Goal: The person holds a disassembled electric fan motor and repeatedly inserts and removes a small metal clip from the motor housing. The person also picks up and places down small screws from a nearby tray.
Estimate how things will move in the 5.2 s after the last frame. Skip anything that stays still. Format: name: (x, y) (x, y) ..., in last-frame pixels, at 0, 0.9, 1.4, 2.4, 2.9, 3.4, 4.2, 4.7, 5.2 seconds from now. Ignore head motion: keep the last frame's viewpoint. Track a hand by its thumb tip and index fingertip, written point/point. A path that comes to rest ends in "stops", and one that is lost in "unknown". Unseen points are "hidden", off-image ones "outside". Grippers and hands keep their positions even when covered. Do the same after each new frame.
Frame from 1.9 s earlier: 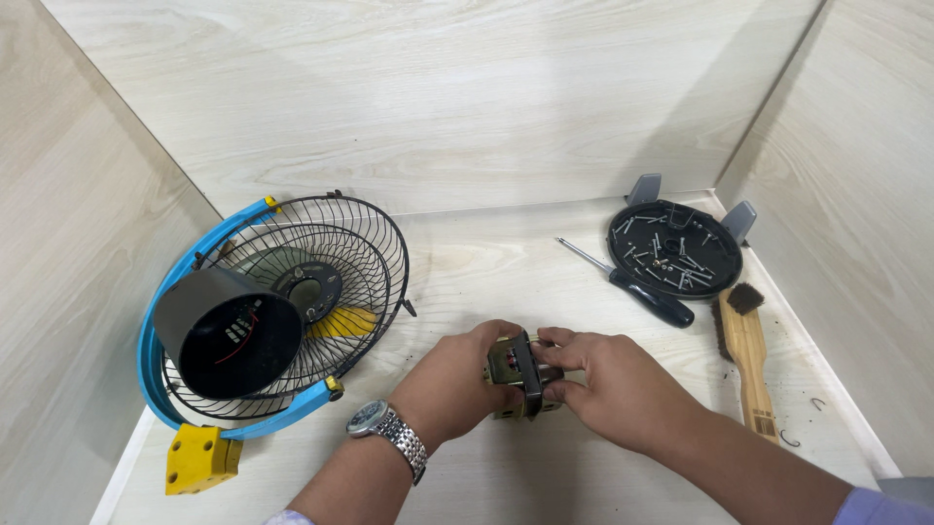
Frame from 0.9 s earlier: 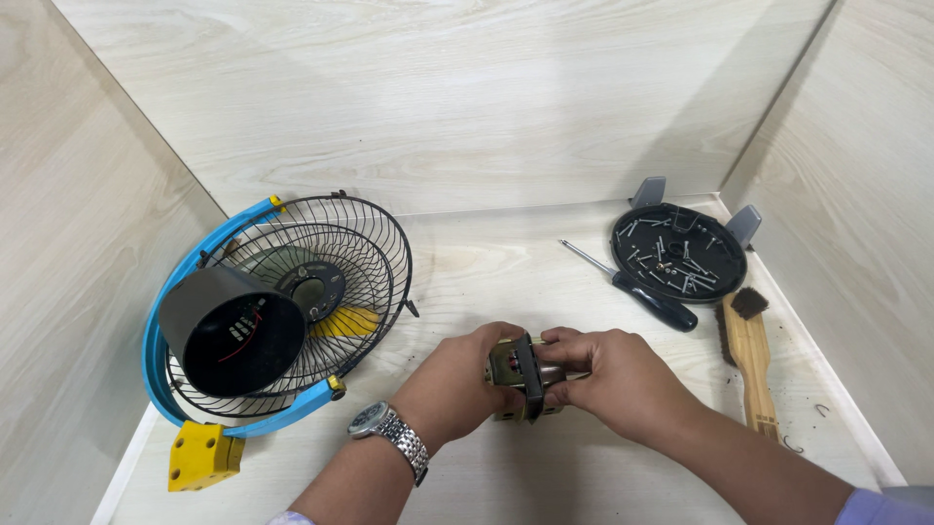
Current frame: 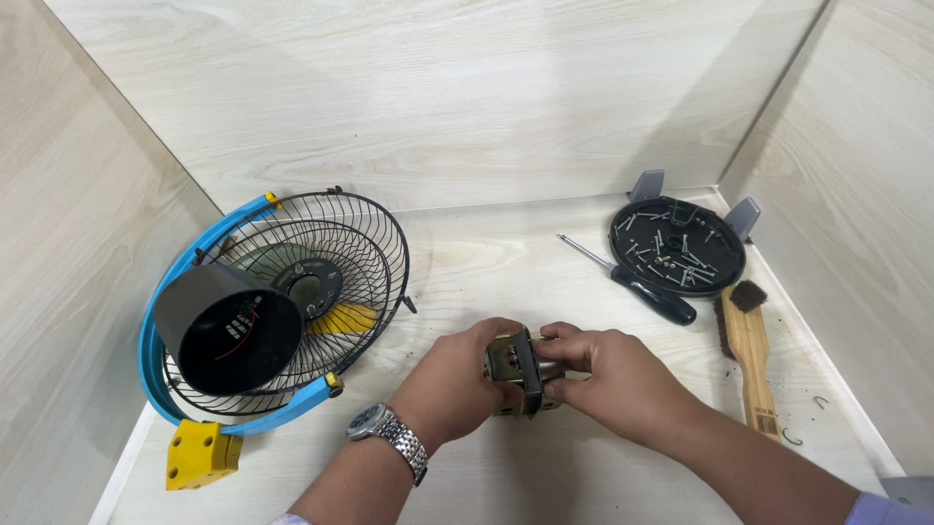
left hand: (516, 402)/(516, 335) (517, 404)/(516, 337) (508, 401)/(516, 332) (504, 408)/(515, 341) (506, 410)/(516, 339) (508, 409)/(521, 340) (497, 407)/(509, 344) stops
right hand: (542, 393)/(524, 351) (545, 398)/(531, 366) (542, 396)/(527, 354) (543, 397)/(531, 358) (542, 402)/(533, 357) (543, 402)/(537, 358) (533, 404)/(542, 364) (528, 407)/(534, 363) (523, 400)/(531, 367)

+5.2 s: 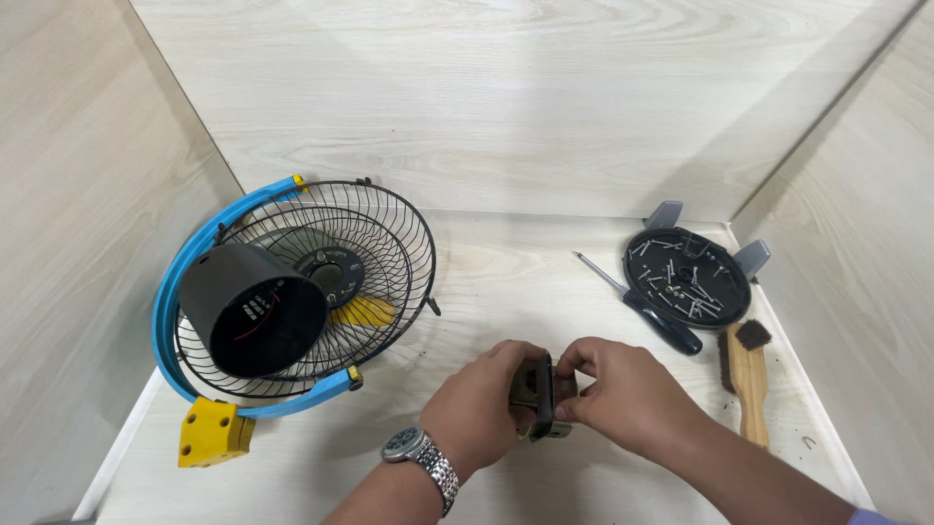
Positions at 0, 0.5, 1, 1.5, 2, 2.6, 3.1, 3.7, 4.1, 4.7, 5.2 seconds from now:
metal fan motor with shaft: (541, 397) (544, 392) (542, 398) (536, 376) (536, 371) stops
left hand: (525, 421)/(537, 359) (529, 419)/(535, 356) (527, 422)/(532, 358) (516, 395)/(497, 351) (519, 401)/(523, 390) (521, 386)/(491, 338) (514, 387)/(492, 346) (533, 387)/(488, 344) (525, 396)/(484, 330) stops
right hand: (550, 412)/(558, 379) (559, 418)/(562, 376) (550, 405)/(559, 379) (559, 400)/(575, 383) (561, 414)/(554, 393) (554, 407)/(558, 391) (550, 401)/(555, 382) (559, 398)/(561, 387) (561, 405)/(557, 381) (562, 396)/(554, 375) (561, 391)/(557, 375)

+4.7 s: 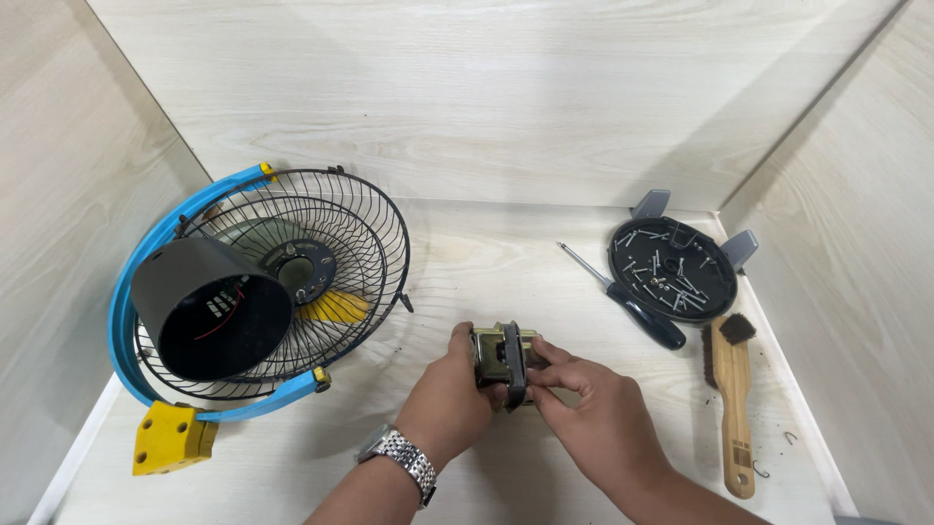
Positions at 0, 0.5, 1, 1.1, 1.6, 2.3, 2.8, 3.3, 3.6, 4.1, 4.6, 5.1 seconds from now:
left hand: (498, 394)/(460, 323) (500, 395)/(461, 325) (499, 396)/(460, 325) (499, 397)/(460, 327) (499, 397)/(458, 327) (499, 394)/(458, 324) (496, 395)/(459, 326) (511, 395)/(492, 397) (507, 388)/(493, 394) (506, 377)/(495, 383) stops
right hand: (537, 394)/(530, 372) (536, 389)/(533, 373) (538, 389)/(539, 388) (537, 387)/(537, 384) (532, 389)/(534, 383) (535, 389)/(541, 386) (534, 393)/(535, 383) (532, 401)/(534, 379) (528, 401)/(530, 388) (534, 389)/(533, 384) (532, 380)/(532, 381) (529, 359)/(528, 360)

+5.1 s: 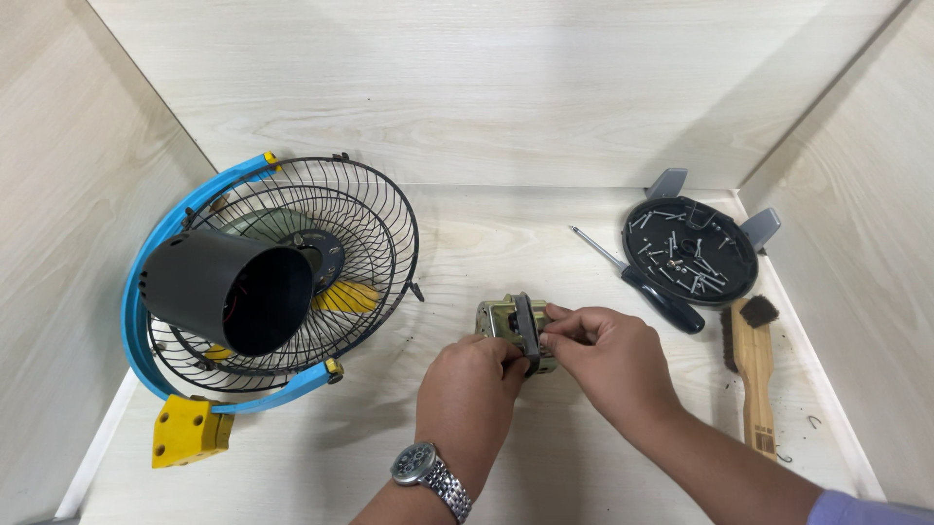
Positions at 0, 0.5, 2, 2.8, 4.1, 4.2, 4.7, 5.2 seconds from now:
metal fan motor with shaft: (520, 330) (520, 327) (521, 325) (530, 335) (539, 327) (539, 326) (541, 323) (536, 306)
left hand: (522, 363)/(511, 370) (523, 361)/(509, 368) (519, 361)/(508, 371) (535, 303)/(473, 291) (544, 309)/(535, 290) (549, 310)/(541, 292) (554, 313)/(535, 280) (570, 330)/(498, 271)
right hand: (549, 339)/(548, 340) (548, 369)/(548, 352) (542, 369)/(546, 354) (563, 313)/(552, 319) (590, 339)/(575, 325) (593, 336)/(572, 328) (693, 234)/(682, 231) (661, 238)/(667, 237)

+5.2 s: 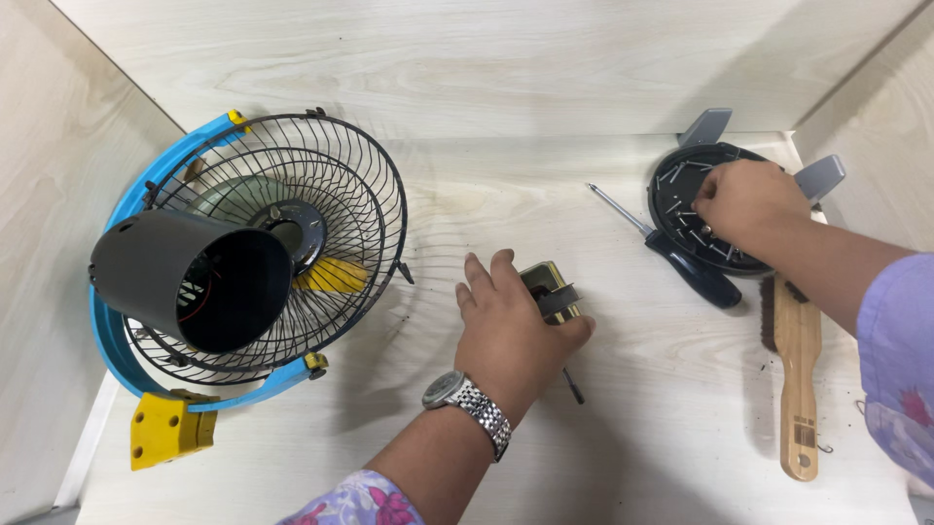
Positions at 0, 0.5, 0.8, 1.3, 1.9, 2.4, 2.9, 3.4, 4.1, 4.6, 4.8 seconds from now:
metal fan motor with shaft: (549, 299) (550, 307) (552, 306) (551, 310) (568, 315) (543, 315) (536, 318) (539, 321) (545, 330) (547, 331) (550, 337)
long silver screw: hidden (592, 268) (577, 289) (577, 317) hidden hidden hidden hidden hidden hidden (540, 290)
left hand: (588, 328)/(505, 256) (582, 337)/(519, 268) (578, 338)/(526, 263) (579, 364)/(522, 254) (580, 329)/(569, 297) (563, 272)/(524, 272) (543, 266)/(511, 280) (538, 269)/(513, 287) (547, 276)/(523, 289) (545, 276)/(523, 289) (540, 294)/(525, 290)
right hand: (699, 208)/(706, 206) (596, 250)/(598, 251) (575, 269)/(577, 272) (570, 290)/(569, 300) (637, 330)/(628, 337) (754, 240)/(746, 227) (734, 242)/(736, 241) (717, 238)/(721, 231) (563, 284)/(567, 290) (565, 283)/(567, 295) (568, 293)/(564, 293)

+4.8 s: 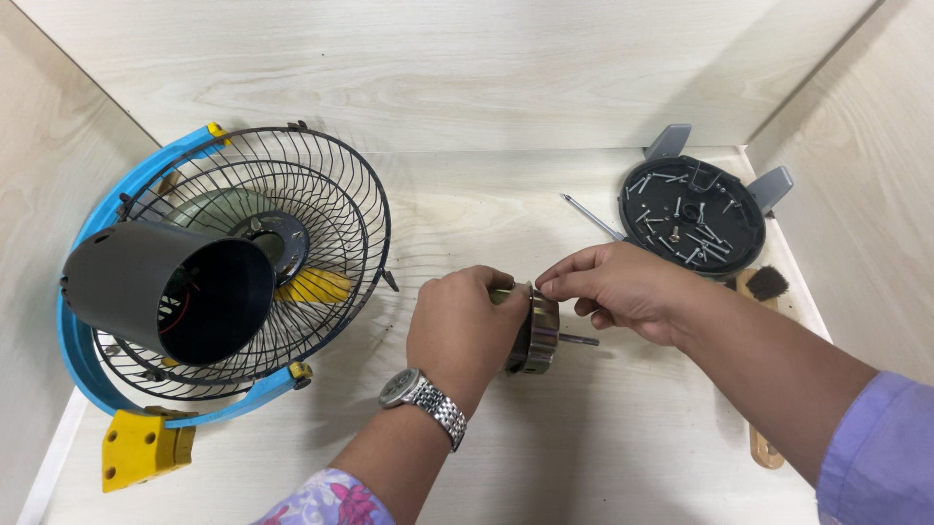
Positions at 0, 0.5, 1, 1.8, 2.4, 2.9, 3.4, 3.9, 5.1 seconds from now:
right hand: (546, 292)/(542, 293) (547, 293)/(542, 292) (549, 296)/(542, 298) (541, 290)/(543, 301) (547, 293)/(546, 295) (546, 287)/(543, 295) (542, 287)/(544, 299) (543, 286)/(539, 295) (543, 271)/(547, 287)

